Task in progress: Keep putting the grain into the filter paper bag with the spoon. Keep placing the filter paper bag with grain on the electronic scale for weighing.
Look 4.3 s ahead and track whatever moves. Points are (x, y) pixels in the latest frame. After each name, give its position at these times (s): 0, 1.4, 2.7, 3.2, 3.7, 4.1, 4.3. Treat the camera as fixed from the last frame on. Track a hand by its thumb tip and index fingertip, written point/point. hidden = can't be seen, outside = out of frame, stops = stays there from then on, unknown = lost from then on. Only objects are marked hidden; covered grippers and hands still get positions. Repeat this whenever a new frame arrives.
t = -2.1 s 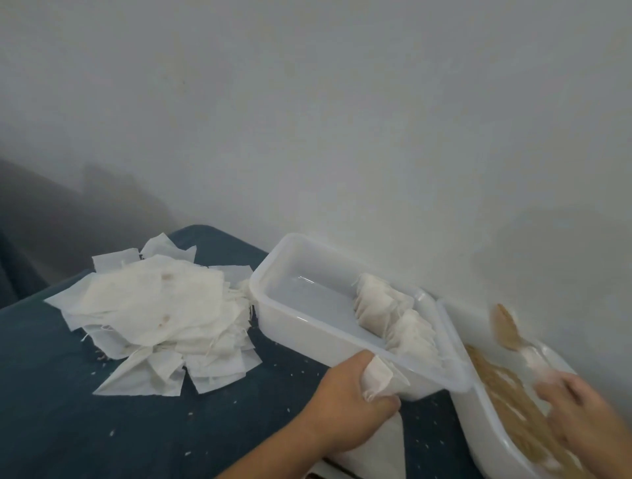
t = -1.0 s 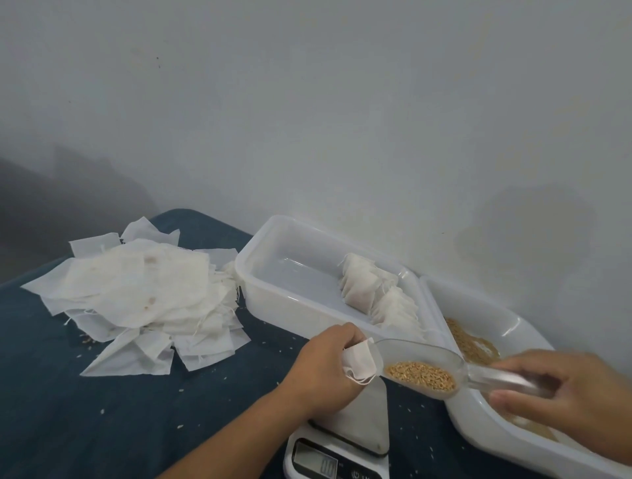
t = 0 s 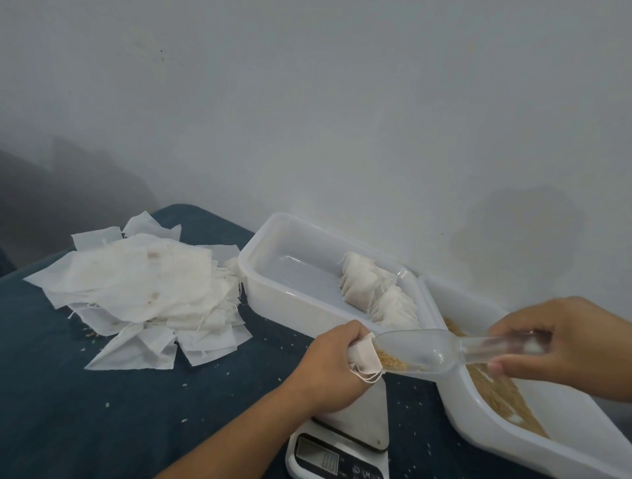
clear plastic scoop: (436, 353) (389, 285) (405, 291) (414, 286) (435, 285) (407, 288) (373, 311)
white filter paper bag: (363, 359) (357, 347) (366, 357) (373, 352) (379, 346) (371, 360) (359, 380)
left hand: (384, 369)/(373, 351) (391, 353)/(394, 349) (375, 345)/(383, 348) (385, 345)/(389, 339) (395, 375)/(396, 362) (377, 350)/(378, 352) (367, 365)/(358, 368)
right hand: (502, 370)/(485, 344) (386, 358)/(386, 338) (388, 351)/(407, 360) (392, 351)/(410, 361) (405, 346)/(423, 358) (397, 357)/(414, 367) (382, 377)/(401, 381)

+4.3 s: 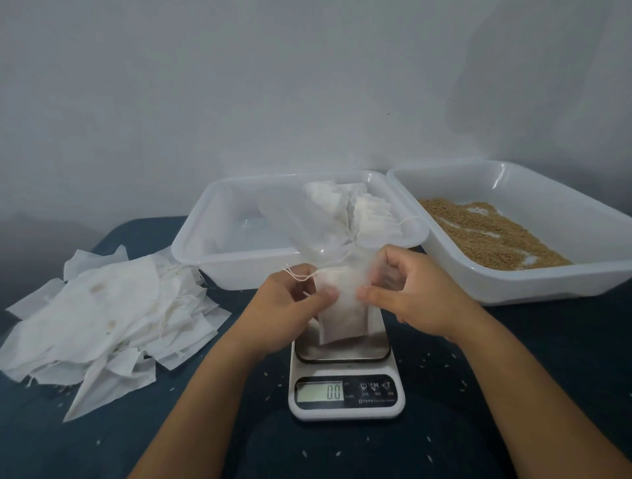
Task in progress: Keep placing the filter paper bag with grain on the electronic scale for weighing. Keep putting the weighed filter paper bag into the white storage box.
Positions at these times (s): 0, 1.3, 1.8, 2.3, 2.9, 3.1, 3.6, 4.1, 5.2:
clear plastic scoop: (318, 233) (366, 187) (365, 184) (398, 160) (402, 156) (399, 153) (405, 150) (386, 170) (360, 190)
white filter paper bag: (342, 303) (337, 305) (340, 305) (349, 244) (336, 210) (340, 217) (336, 215) stops
left hand: (335, 288)/(331, 295) (292, 268)/(293, 277) (320, 278)/(314, 288) (337, 220)/(331, 234) (326, 190)/(322, 197) (332, 203)/(332, 207) (329, 202)/(326, 203) (278, 211)/(282, 203) (139, 302)/(143, 304)
right hand: (354, 292)/(375, 286) (382, 241)/(395, 236) (381, 243)/(392, 238) (405, 227)/(416, 228) (409, 224)/(421, 225) (407, 222)/(420, 226) (410, 220)/(426, 223) (397, 234)/(407, 232) (375, 246)/(383, 242)

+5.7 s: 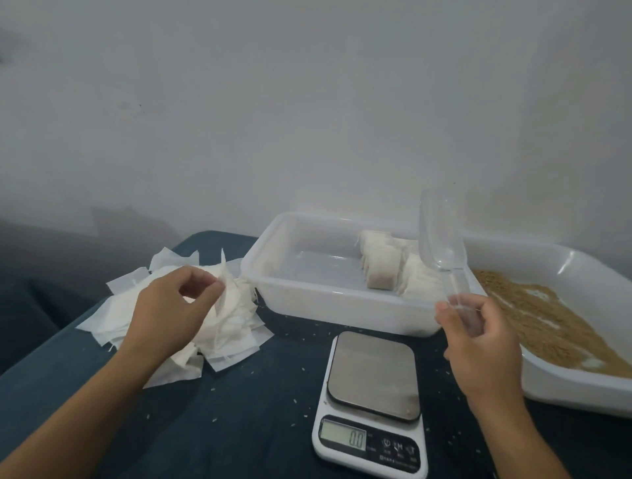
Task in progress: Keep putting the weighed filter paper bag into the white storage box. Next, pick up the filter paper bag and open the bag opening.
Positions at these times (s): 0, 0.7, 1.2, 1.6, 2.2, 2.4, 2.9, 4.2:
clear plastic scoop: (444, 245) (393, 263) (391, 269) (397, 265) (335, 321) (337, 314) (378, 273) (347, 302)
white filter paper bag: (219, 279) (376, 333) (381, 343) (360, 324) (348, 342) (354, 339) (352, 388) (340, 366)
left hand: (218, 284)/(216, 289) (381, 329)/(380, 324) (385, 332)/(383, 330) (356, 324)/(348, 322) (355, 340)/(338, 334) (361, 330)/(359, 333) (378, 369)/(395, 355) (366, 370)/(380, 366)
right hand: (439, 301)/(448, 301) (374, 335)/(387, 328) (384, 327)/(391, 327) (390, 326)/(398, 324) (368, 376)/(373, 361) (363, 362)/(380, 361) (373, 360)/(378, 358) (357, 375)/(365, 372)

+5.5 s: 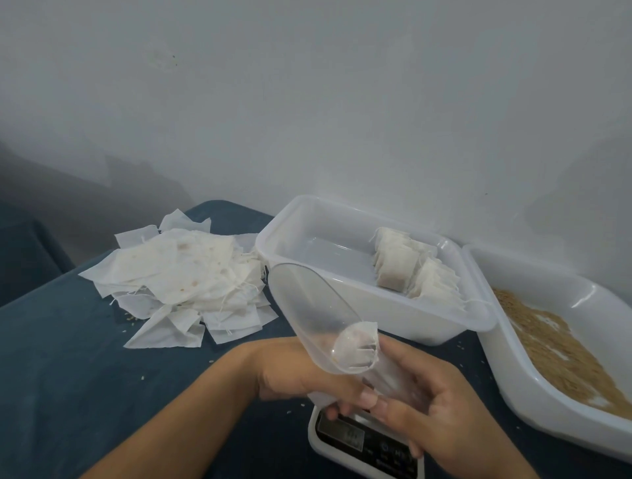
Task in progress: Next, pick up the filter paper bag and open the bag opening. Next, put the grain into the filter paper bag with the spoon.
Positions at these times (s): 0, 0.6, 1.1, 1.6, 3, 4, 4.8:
clear plastic scoop: (333, 331) (365, 335) (516, 252) (508, 268) (532, 327) (550, 265) (469, 336)
white filter paper bag: (348, 360) (370, 374) (406, 321) (385, 328) (396, 345) (383, 323) (378, 322)
left hand: (380, 397)/(383, 386) (374, 414)/(388, 407) (428, 352)/(426, 329) (406, 344)/(393, 332) (407, 359)/(400, 344) (395, 340)/(386, 335) (386, 335)/(376, 326)
right hand: (364, 392)/(355, 327) (399, 394)/(371, 366) (490, 336)/(485, 298) (514, 304)/(513, 300) (552, 334)/(556, 349) (566, 299)/(568, 287) (548, 369)/(535, 339)

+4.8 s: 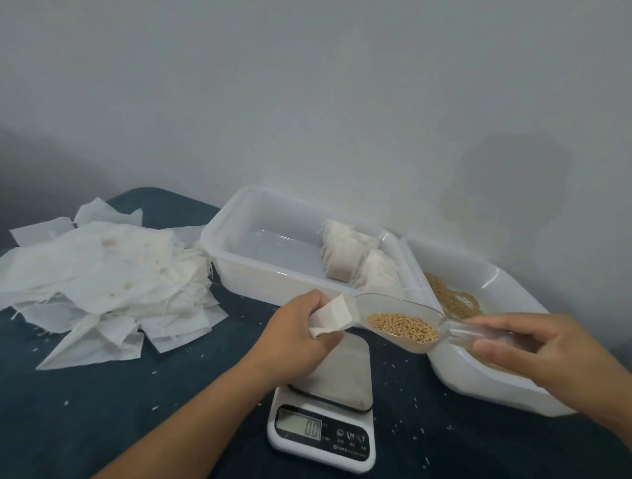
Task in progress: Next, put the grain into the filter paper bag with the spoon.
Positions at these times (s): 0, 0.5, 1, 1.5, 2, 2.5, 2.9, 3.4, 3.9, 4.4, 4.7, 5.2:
clear plastic scoop: (415, 325) (410, 330) (408, 322) (411, 312) (413, 253) (353, 241) (400, 238) (413, 236) (453, 241) (462, 243) (443, 244) (440, 313)
white filter paper bag: (333, 316) (338, 331) (341, 333) (341, 328) (330, 307) (337, 315) (357, 329) (364, 318) (373, 315) (374, 285) (423, 268) (495, 279)
left hand: (340, 328)/(331, 320) (349, 341)/(343, 329) (359, 346)/(351, 335) (355, 339)/(348, 329) (353, 319)/(350, 315) (360, 329)/(366, 330) (378, 334)/(387, 323) (367, 346)/(376, 333) (371, 344)/(376, 328) (371, 303)/(373, 292) (416, 290)/(421, 281) (491, 293)/(477, 285)
right hand: (477, 350)/(466, 324) (477, 341)/(457, 313) (467, 322)/(449, 294) (470, 309)/(459, 281) (464, 312)/(444, 327) (349, 315)/(349, 307) (376, 315)/(386, 320) (392, 310)/(391, 305) (396, 306)/(420, 325) (417, 292)/(421, 311) (408, 297)/(402, 307) (421, 306)/(417, 315)

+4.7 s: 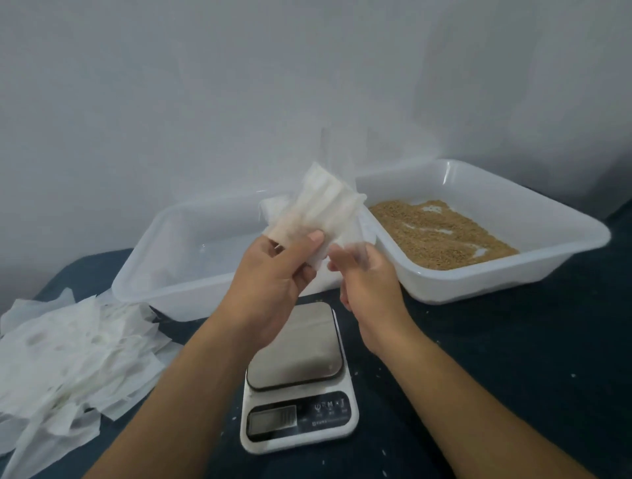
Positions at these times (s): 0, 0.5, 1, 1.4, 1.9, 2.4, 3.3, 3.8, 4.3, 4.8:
clear plastic scoop: (339, 173) (375, 241) (376, 243) (375, 242) (374, 243) (375, 244) (374, 245) (376, 240) (365, 210) (296, 173)
white filter paper bag: (316, 210) (408, 181) (406, 187) (406, 191) (405, 194) (406, 196) (406, 199) (404, 184) (333, 162) (253, 285)
left hand: (319, 236)/(323, 224) (409, 197)/(395, 196) (403, 202)/(389, 193) (401, 206)/(389, 197) (397, 207)/(391, 197) (405, 209)/(395, 195) (407, 210)/(398, 197) (415, 204)/(403, 194) (350, 182)/(354, 171) (292, 297)/(291, 278)
right hand: (332, 244)/(332, 256) (354, 244)/(353, 256) (355, 242)/(352, 252) (353, 244)/(353, 253) (353, 244)/(352, 254) (353, 244)/(350, 254) (353, 242)/(350, 252) (354, 242)/(350, 251) (347, 240)/(344, 256) (300, 259)/(308, 260)

